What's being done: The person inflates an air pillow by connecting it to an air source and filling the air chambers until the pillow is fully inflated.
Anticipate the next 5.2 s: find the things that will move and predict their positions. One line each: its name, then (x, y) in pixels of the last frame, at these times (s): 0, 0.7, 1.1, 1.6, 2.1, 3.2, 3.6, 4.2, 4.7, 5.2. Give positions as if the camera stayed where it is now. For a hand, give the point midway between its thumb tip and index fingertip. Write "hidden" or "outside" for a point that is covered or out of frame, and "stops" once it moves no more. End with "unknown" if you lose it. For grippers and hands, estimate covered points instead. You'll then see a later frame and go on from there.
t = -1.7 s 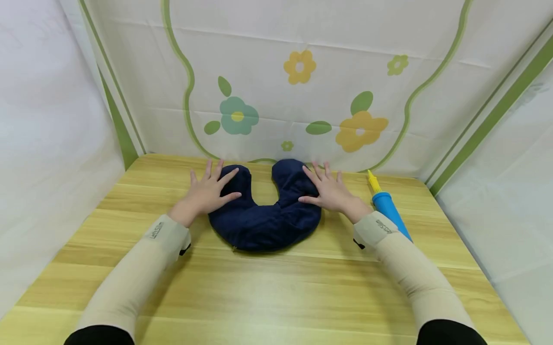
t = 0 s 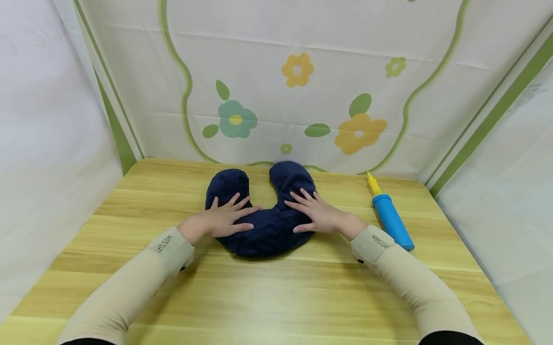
navy U-shaped inflatable neck pillow: (263, 229) (263, 230) (263, 230) (264, 232) (264, 231) (262, 221) (261, 216) (264, 214) (259, 212) (258, 209)

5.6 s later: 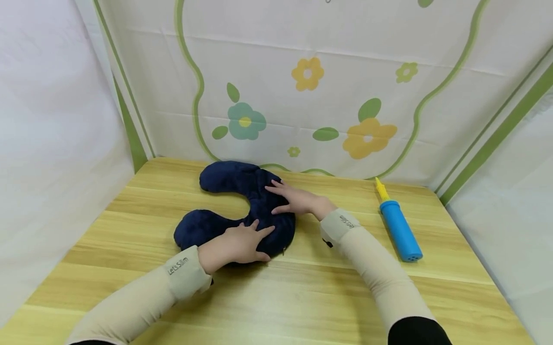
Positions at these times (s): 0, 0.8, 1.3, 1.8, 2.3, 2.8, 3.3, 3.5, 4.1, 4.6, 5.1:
left hand: (272, 246) (272, 234) (271, 255) (274, 252) (270, 241) (269, 234) (267, 237) (267, 238) (266, 240) (263, 243) (263, 246)
right hand: (268, 201) (287, 211) (292, 237) (291, 244) (289, 245) (282, 243) (283, 241) (285, 241) (291, 239) (299, 231) (301, 224)

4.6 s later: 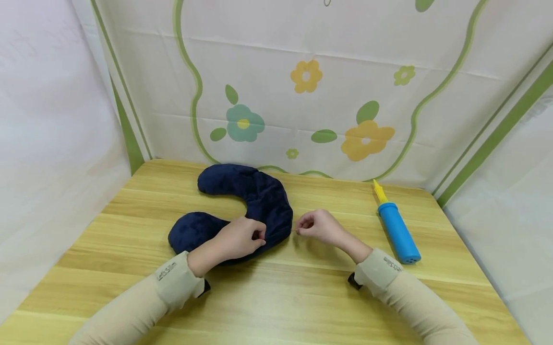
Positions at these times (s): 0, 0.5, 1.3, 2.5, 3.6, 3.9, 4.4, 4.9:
left hand: (262, 246) (261, 249) (262, 253) (258, 258) (278, 229) (284, 235) (276, 231) (278, 235)
right hand: (298, 233) (300, 226) (301, 221) (300, 206) (295, 201) stops

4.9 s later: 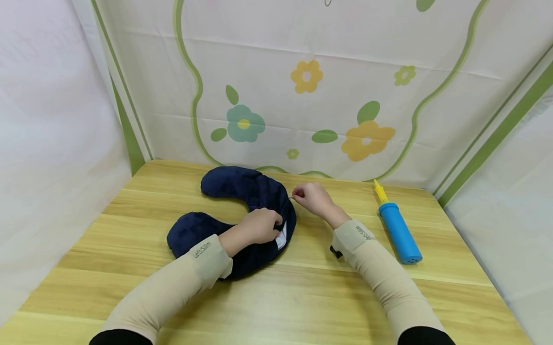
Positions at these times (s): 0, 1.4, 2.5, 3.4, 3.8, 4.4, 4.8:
left hand: (279, 235) (274, 242) (270, 245) (274, 228) (276, 231) (269, 220) (264, 218)
right hand: (293, 198) (292, 188) (288, 186) (291, 190) (290, 194) (289, 200) (283, 206)

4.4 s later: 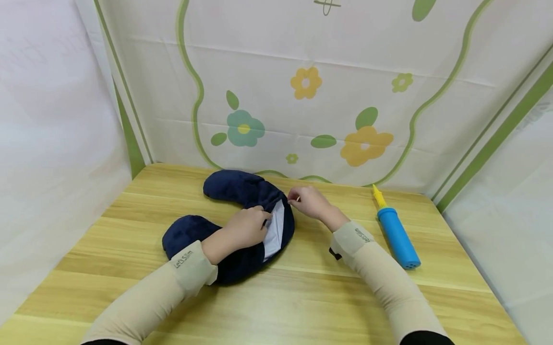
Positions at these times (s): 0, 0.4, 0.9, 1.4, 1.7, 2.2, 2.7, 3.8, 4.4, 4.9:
left hand: (268, 224) (263, 221) (263, 221) (263, 222) (265, 220) (266, 216) stops
right hand: (288, 203) (282, 210) (272, 221) (268, 220) (267, 218) (265, 213) (264, 211) (267, 210) (270, 207) (270, 207)

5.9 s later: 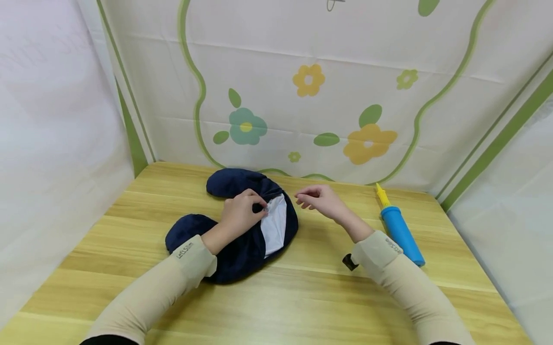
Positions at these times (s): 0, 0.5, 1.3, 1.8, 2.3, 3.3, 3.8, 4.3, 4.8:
blue hand pump with yellow nozzle: (399, 229) (399, 229) (399, 229) (400, 231) (400, 231) (399, 225) (382, 220) (351, 227) (339, 229)
right hand: (297, 197) (341, 191) (389, 197) (400, 213) (398, 219) (394, 213) (372, 208) (342, 221) (331, 229)

